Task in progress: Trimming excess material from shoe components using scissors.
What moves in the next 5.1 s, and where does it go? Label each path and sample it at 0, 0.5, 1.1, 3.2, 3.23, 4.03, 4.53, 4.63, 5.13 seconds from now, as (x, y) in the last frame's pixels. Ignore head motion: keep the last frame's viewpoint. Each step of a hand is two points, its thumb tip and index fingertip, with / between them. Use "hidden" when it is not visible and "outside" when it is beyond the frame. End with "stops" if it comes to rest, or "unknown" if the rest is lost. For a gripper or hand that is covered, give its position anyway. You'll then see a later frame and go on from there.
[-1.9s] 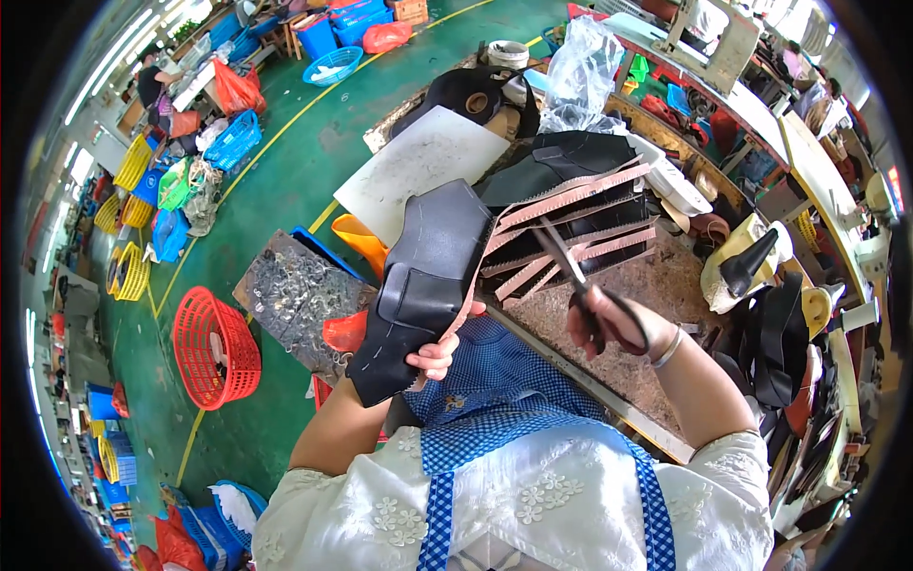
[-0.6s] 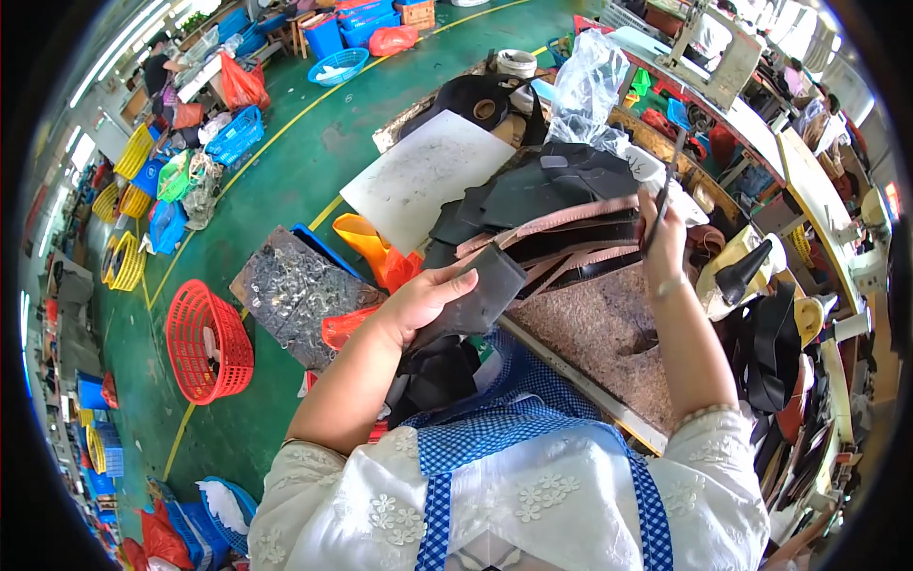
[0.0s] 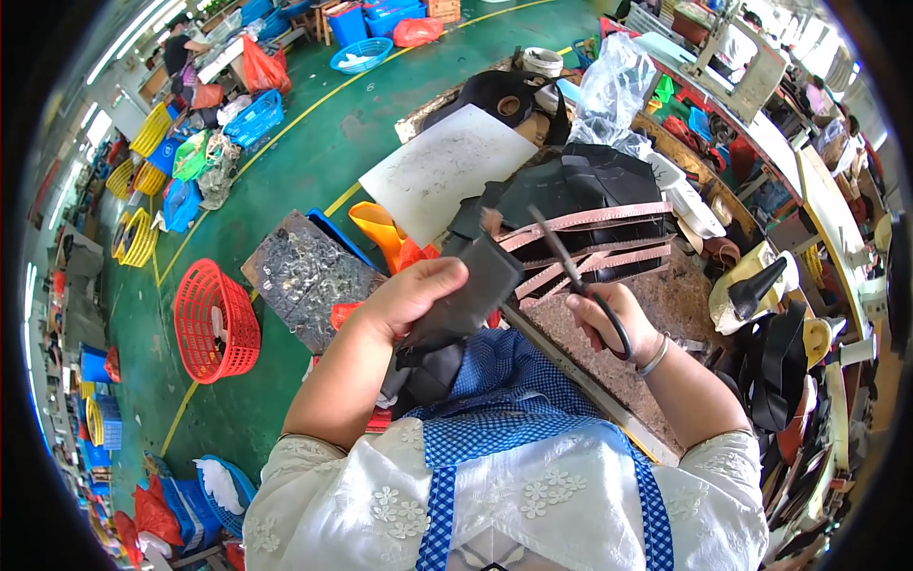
red-handled scissors: (576, 280) (692, 145) (764, 187) (649, 325) stops
black leather shoe piece: (464, 293) (562, 133) (686, 135) (607, 165) (607, 165) (607, 165) (607, 165) (607, 165) hidden
black leather shoe piece: hidden (512, 357) (363, 423) (518, 357) (521, 362) (493, 329) (304, 223) (453, 242) (616, 153)
left hand: (456, 265)/(482, 281) (417, 301)/(489, 273) (360, 443)/(380, 334) (497, 337)/(519, 299) (497, 345)/(521, 308) (482, 338)/(485, 281) (287, 255)/(274, 227) (447, 326)/(450, 275) (483, 330)/(498, 314)
right hand: (562, 304)/(571, 320) (593, 155)/(583, 109) (711, 151)/(711, 112) (552, 338)/(558, 301) (564, 333)/(567, 298) (522, 314)/(533, 292) (538, 385)/(554, 295) (511, 410)/(525, 285) (679, 131)/(668, 115)

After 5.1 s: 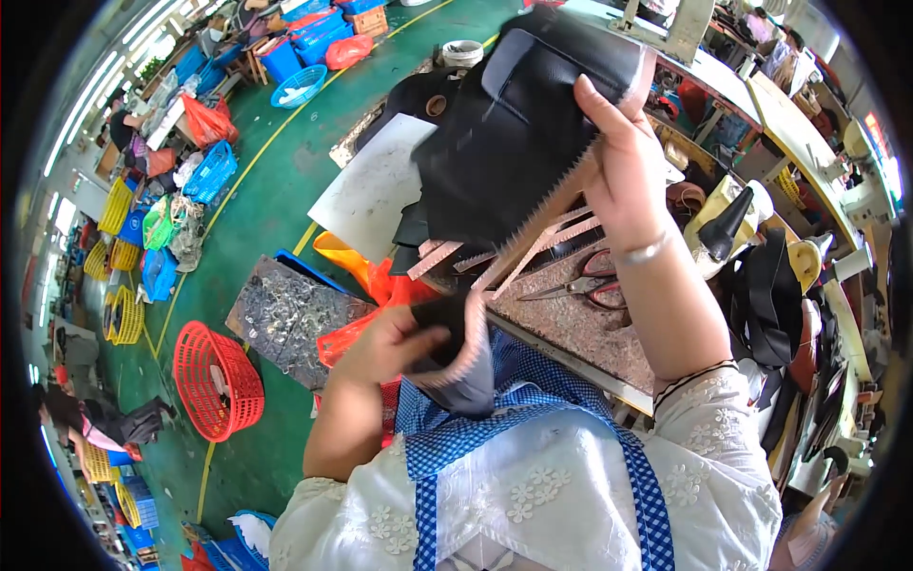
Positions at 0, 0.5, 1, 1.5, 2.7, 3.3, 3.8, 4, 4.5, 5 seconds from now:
red-handled scissors: (582, 285) (586, 286) (559, 307) (531, 242) (568, 241) (546, 242) (661, 71) (657, 168) (657, 215) (657, 215)
black leather shoe piece: (521, 128) (510, 168) (510, 168) (510, 168) (510, 168) (510, 168) (510, 168) hidden hidden hidden
black leather shoe piece: (456, 350) (432, 303) (422, 294) (411, 291) (518, 131) (518, 131) (518, 131) hidden hidden hidden
black leather shoe piece: hidden hidden hidden hidden (416, 289) (474, 363) (521, 93) (537, 153) (547, 158) (578, 187)
stack of black leather shoe pieces: (492, 250) (492, 250) (492, 250) (492, 250) (492, 250) (492, 250) (492, 250) (521, 210) (524, 210) (528, 239)
left hand: (443, 334)/(456, 315) (422, 264)/(427, 257) (414, 259)/(413, 249) (398, 259)/(390, 250) (403, 260)/(405, 254) (456, 307)/(480, 316) (500, 94)/(489, 87) (517, 198)/(490, 159) (528, 215)/(470, 165) (528, 232)/(486, 192)
right hand: (587, 87)/(575, 74) (610, 298)/(602, 271) (554, 318)/(557, 346) (499, 315)/(498, 293) (591, 245)/(587, 285) (515, 324)/(508, 281) (632, 64)/(634, 85) (650, 181)/(671, 188) (574, 246)/(574, 248) (577, 227)/(567, 230)

